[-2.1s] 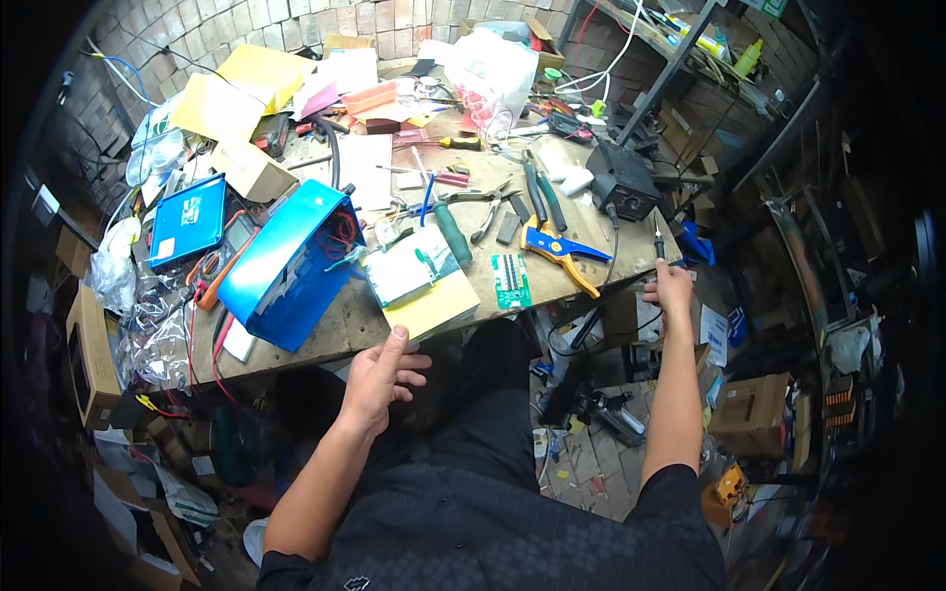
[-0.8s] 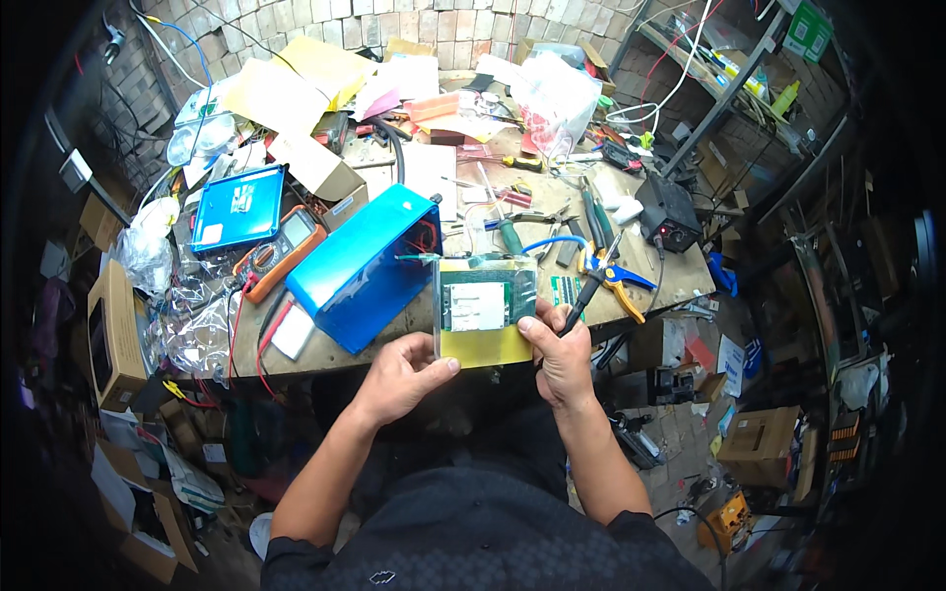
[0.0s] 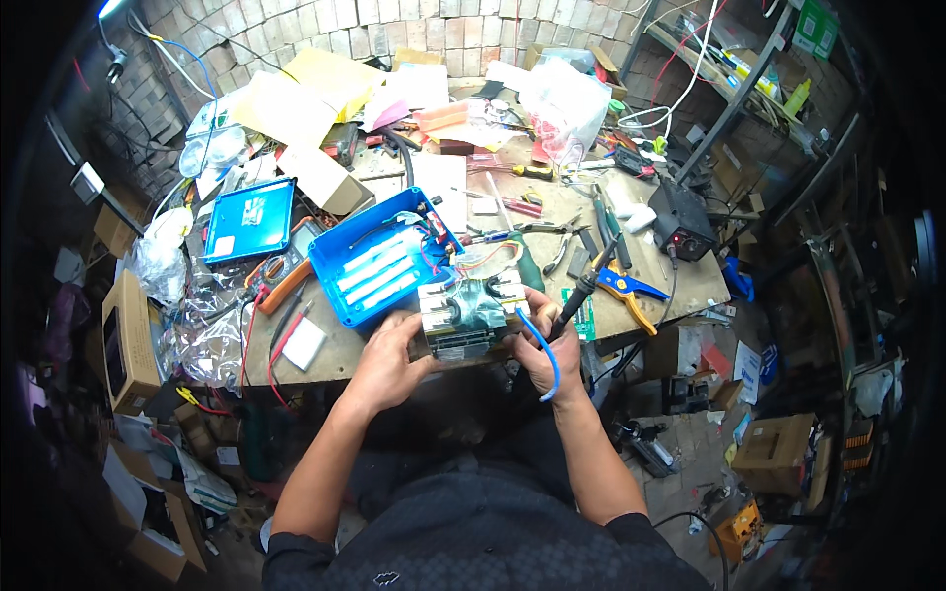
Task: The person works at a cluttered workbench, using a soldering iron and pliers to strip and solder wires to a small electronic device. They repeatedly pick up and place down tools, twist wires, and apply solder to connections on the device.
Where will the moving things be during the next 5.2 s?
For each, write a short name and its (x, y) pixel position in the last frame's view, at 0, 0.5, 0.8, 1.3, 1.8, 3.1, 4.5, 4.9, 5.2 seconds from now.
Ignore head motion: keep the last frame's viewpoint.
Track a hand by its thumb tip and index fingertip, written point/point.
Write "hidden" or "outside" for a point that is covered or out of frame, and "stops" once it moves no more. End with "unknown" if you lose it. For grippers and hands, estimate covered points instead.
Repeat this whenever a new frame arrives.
black soldering iron: (581, 293) (627, 308) (676, 366) (523, 444) (510, 435) (613, 385) (609, 331) (579, 383) (577, 375)
left hand: (439, 363)/(434, 318) (428, 369)/(416, 325) (436, 404)/(435, 394) (532, 466)/(544, 439) (507, 448)/(529, 433) (477, 324)/(470, 328) (497, 329)/(442, 263) (479, 325)/(462, 318) (484, 318)/(475, 301)
right hand: (510, 340)/(542, 333) (570, 341)/(594, 351) (624, 394)/(641, 409) (520, 481)/(521, 467) (490, 508)/(505, 466) (619, 402)/(627, 369) (591, 344)/(596, 321) (578, 387)/(581, 363) (576, 378)/(574, 359)

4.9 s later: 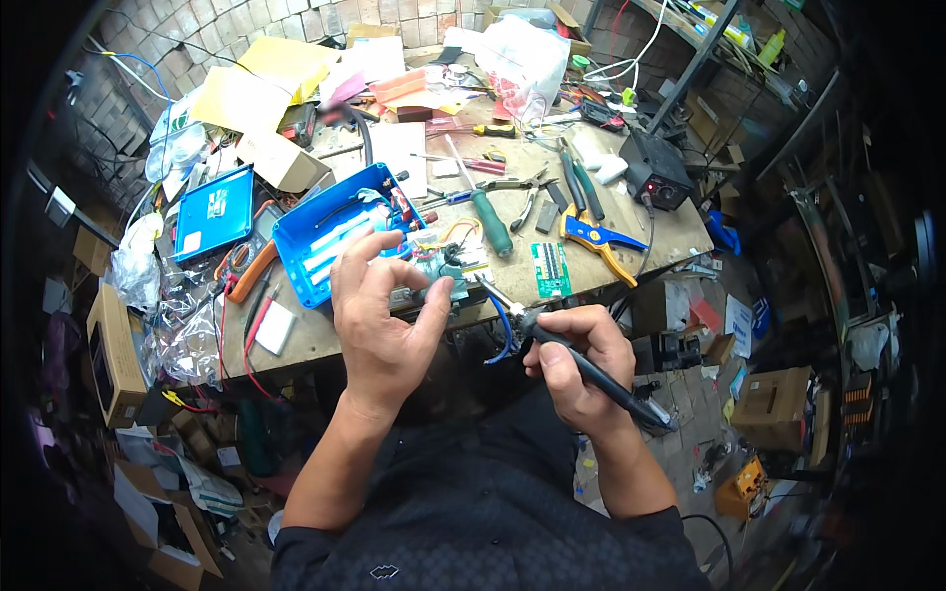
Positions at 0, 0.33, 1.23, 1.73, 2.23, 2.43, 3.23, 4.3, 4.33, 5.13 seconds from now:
black soldering iron: (550, 340) (546, 331) (559, 306) (556, 316) (575, 310) (598, 312) (609, 332) (676, 320) (680, 319) (689, 332)
thin solder wire: hidden hidden (460, 277) hidden hidden hidden (415, 354) hidden hidden hidden
left hand: (438, 286)/(418, 280) (443, 279)/(431, 262) (443, 282)/(431, 276) (443, 282)/(433, 275) (432, 276)/(423, 275) (422, 303)/(413, 295) (399, 369)/(394, 369) (360, 256)/(359, 251) (366, 235)/(365, 232) (492, 119)/(489, 116)
right hand: (548, 344)/(550, 318) (545, 335)/(542, 315) (547, 299)/(540, 295) (545, 308)/(537, 298) (576, 303)/(565, 290) (610, 306)/(595, 292) (627, 329)/(610, 317) (690, 323)/(679, 309) (694, 323)/(684, 309) (701, 335)/(691, 322)

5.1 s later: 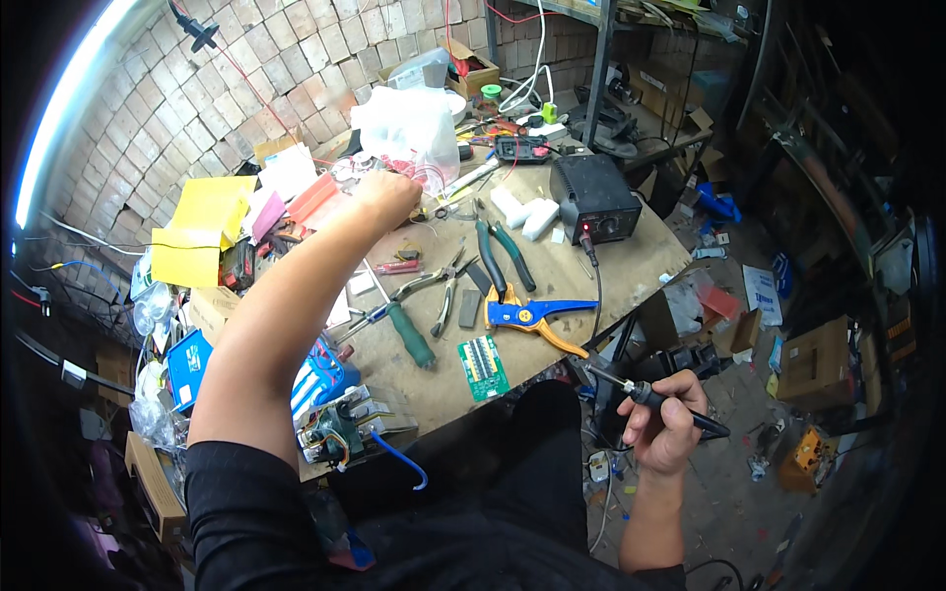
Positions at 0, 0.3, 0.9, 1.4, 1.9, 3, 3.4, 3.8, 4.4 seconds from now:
black soldering iron: (655, 400) (668, 393) (593, 473) (474, 545) (432, 553) (464, 479) (446, 470) (445, 465) (437, 464)
red and white wires: (418, 177) (401, 142) (360, 496) (381, 550) (379, 568) (373, 514) (375, 514) (378, 508) (372, 518)
thin solder wire: hidden hidden hidden hidden (405, 574) (371, 429) hidden hidden hidden
left hand: (405, 202)/(402, 199) (394, 165)/(387, 161) (314, 509)/(339, 498) (366, 555)/(381, 551) (404, 575)/(384, 550) (357, 443)/(353, 434) (360, 441)/(356, 433) (360, 437)/(356, 429) (359, 436)/(357, 437)
right hand: (670, 401)/(657, 387) (684, 397)/(671, 377) (552, 507)/(588, 457) (456, 561)/(464, 557) (433, 573)/(420, 571) (455, 484)/(455, 460) (438, 475)/(441, 452) (435, 463)/(437, 445) (424, 461)/(430, 445)

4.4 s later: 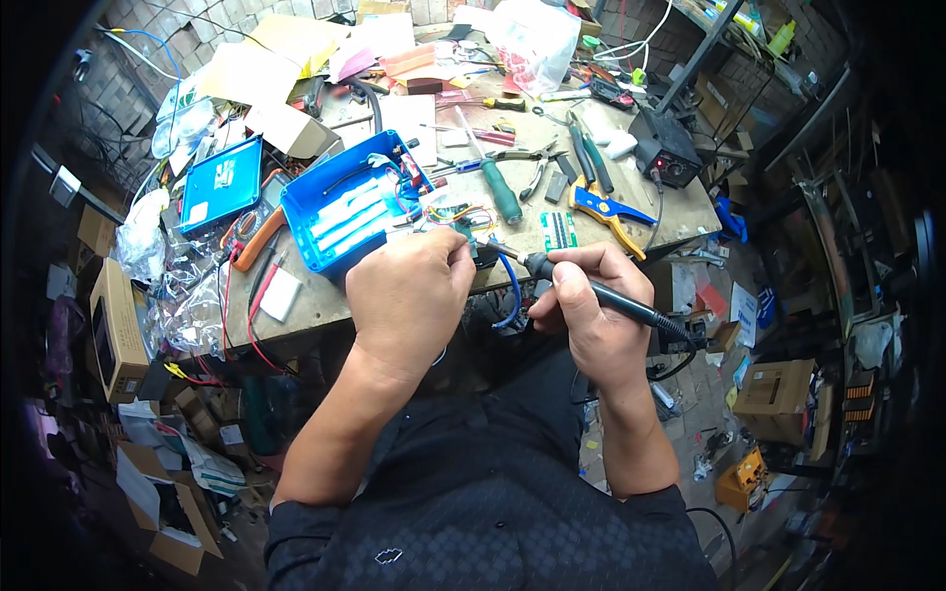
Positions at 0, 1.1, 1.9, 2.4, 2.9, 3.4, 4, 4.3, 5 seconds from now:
black soldering iron: (565, 278) (585, 282) (623, 292) (674, 290) (718, 283) (713, 232) (711, 227) stops
red and white wires: (440, 355) (445, 349) (447, 347) (444, 343) (448, 335) (442, 315) (428, 330) (411, 359) (419, 355)
left hand: (465, 248)/(457, 252) (462, 246)/(456, 248) (459, 246)/(456, 248) (459, 246)/(454, 246) (450, 259)/(440, 250) (431, 277)/(420, 226) (418, 330)/(393, 285) (415, 342)/(395, 303) (421, 349)/(414, 328)
right hand: (561, 267)/(554, 263) (590, 269)/(574, 265) (638, 284)/(617, 274) (690, 287)/(670, 272) (733, 290)/(722, 274) (719, 236)/(709, 235) (724, 231)/(712, 240) (727, 236)/(720, 240) (720, 235)/(710, 246)

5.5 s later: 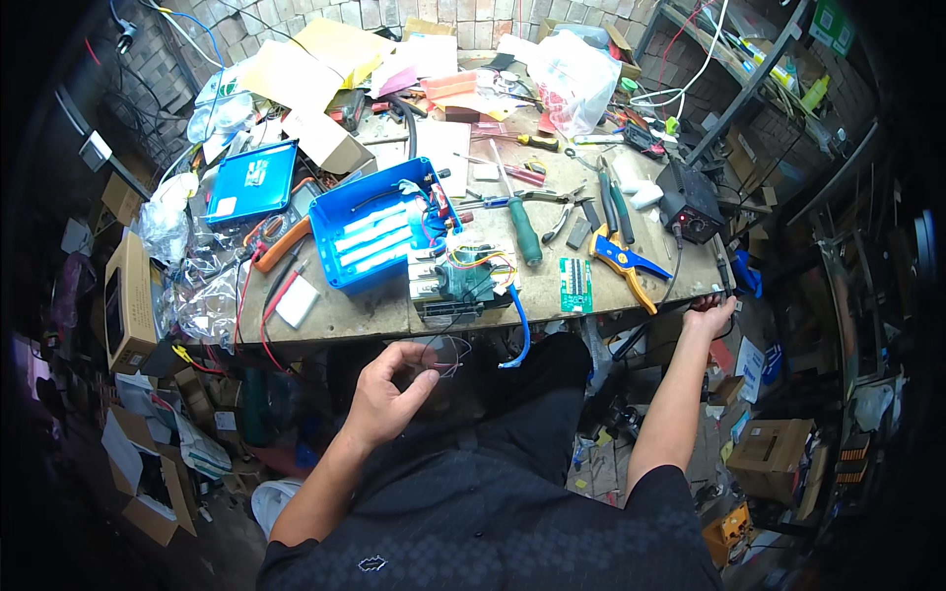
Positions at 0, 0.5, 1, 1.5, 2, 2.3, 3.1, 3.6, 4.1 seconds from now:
red and white wires: (445, 358) (454, 346) (451, 350) (463, 347) (457, 360) hidden hidden hidden (402, 415)
left hand: (432, 377)/(429, 356) (421, 372)/(422, 346) (441, 377)/(439, 358) (433, 370)/(428, 360) (438, 229)/(428, 235) (363, 222)/(374, 233) (339, 230)/(355, 241) (346, 214)/(357, 225) (364, 203)/(368, 218)
right hand: (736, 295)/(720, 298) (729, 306)/(724, 307) (711, 283)/(712, 290) (717, 284)/(739, 284) (495, 431)/(500, 373) (423, 400)/(464, 338) (412, 377)/(437, 342) (413, 377)/(431, 349) (431, 424)/(432, 421)

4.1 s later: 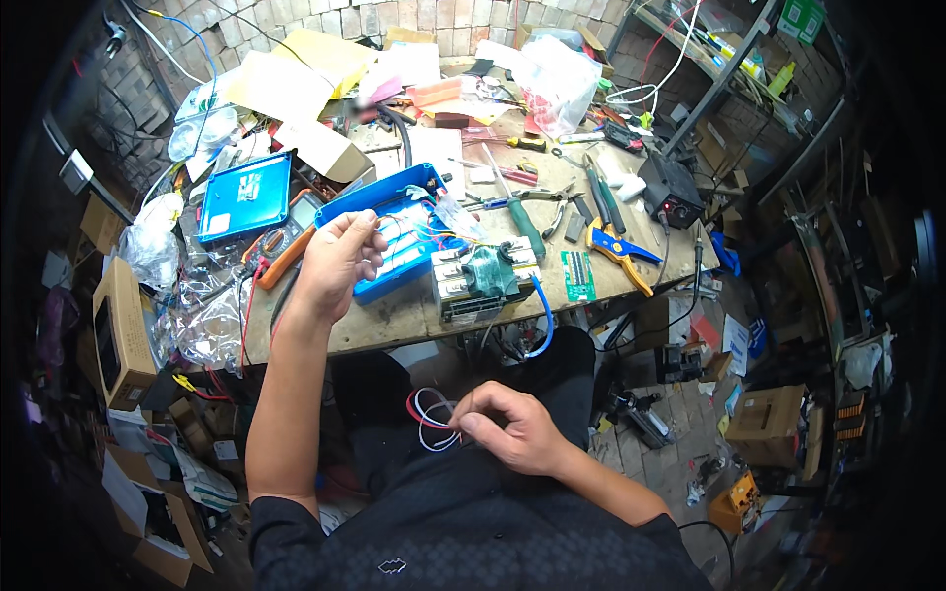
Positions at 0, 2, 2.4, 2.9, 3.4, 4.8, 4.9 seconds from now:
red and white wires: (433, 418) (450, 373) (484, 432) (453, 403) (456, 428) (437, 423) (428, 427)
thin solder wire: (396, 220) (514, 385) (527, 350) (514, 380) hidden hidden hidden
left hand: (370, 212)/(374, 226) (474, 416)/(465, 399) (449, 424)/(462, 417) (413, 386)/(437, 392) (430, 391)/(450, 405) (394, 380)/(409, 404) (385, 385)/(403, 409)
right hand: (465, 423)/(462, 420) (543, 370)/(530, 366) (509, 362)/(508, 363) (499, 398)/(499, 403) (463, 411)/(465, 402) (541, 400)/(532, 407) (515, 411)/(511, 406)

